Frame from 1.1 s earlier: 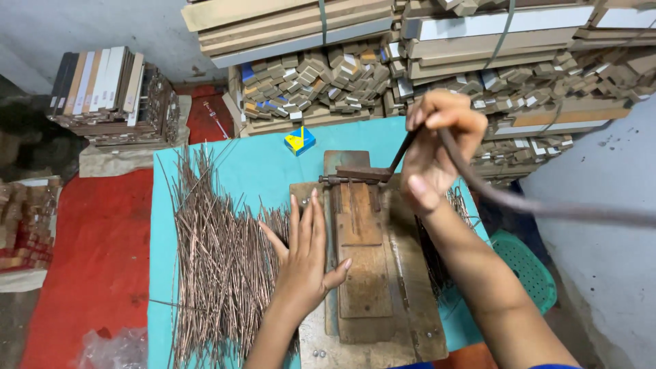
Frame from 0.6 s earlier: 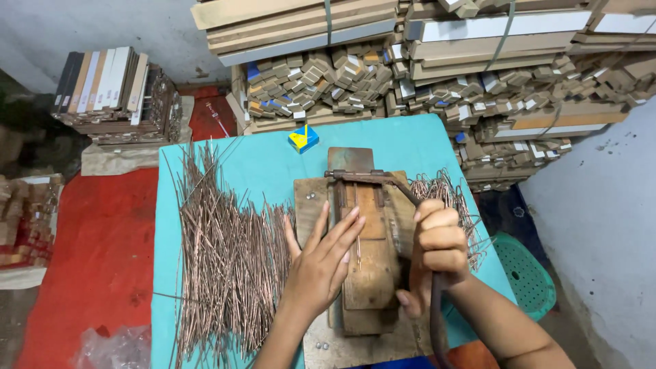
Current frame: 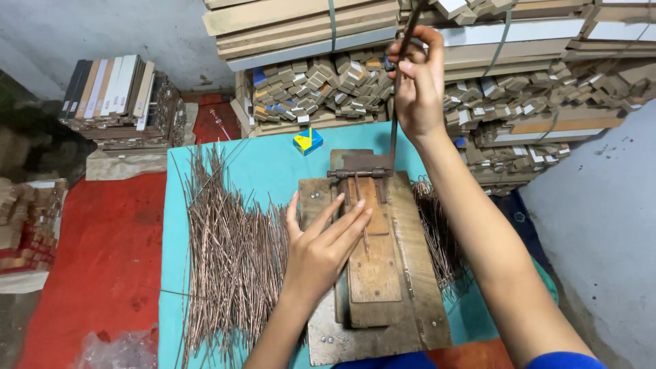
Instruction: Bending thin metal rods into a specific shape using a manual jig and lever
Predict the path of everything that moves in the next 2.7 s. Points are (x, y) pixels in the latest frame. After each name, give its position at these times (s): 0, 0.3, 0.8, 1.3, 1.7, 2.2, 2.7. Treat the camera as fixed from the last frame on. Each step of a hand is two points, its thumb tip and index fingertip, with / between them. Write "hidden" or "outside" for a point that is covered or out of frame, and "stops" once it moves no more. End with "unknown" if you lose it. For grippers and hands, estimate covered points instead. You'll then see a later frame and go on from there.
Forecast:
curved metal jig lever: (402, 59) (372, 89) (368, 122) stops
thin copper rod: (362, 213) (362, 209) (364, 193) (413, 149) (481, 211) hidden hidden
left hand: (360, 232)/(368, 212) (363, 225)/(372, 214) (364, 198)/(372, 191) (415, 145)/(418, 142) (471, 237)/(480, 231) (357, 189)/(365, 177) (297, 268)/(283, 243)
right hand: (401, 67)/(414, 32) (372, 91)/(384, 91) (386, 135)/(378, 123) (457, 174)/(442, 169) (477, 203)/(465, 200) (444, 197)/(452, 196) (356, 309)/(338, 276)

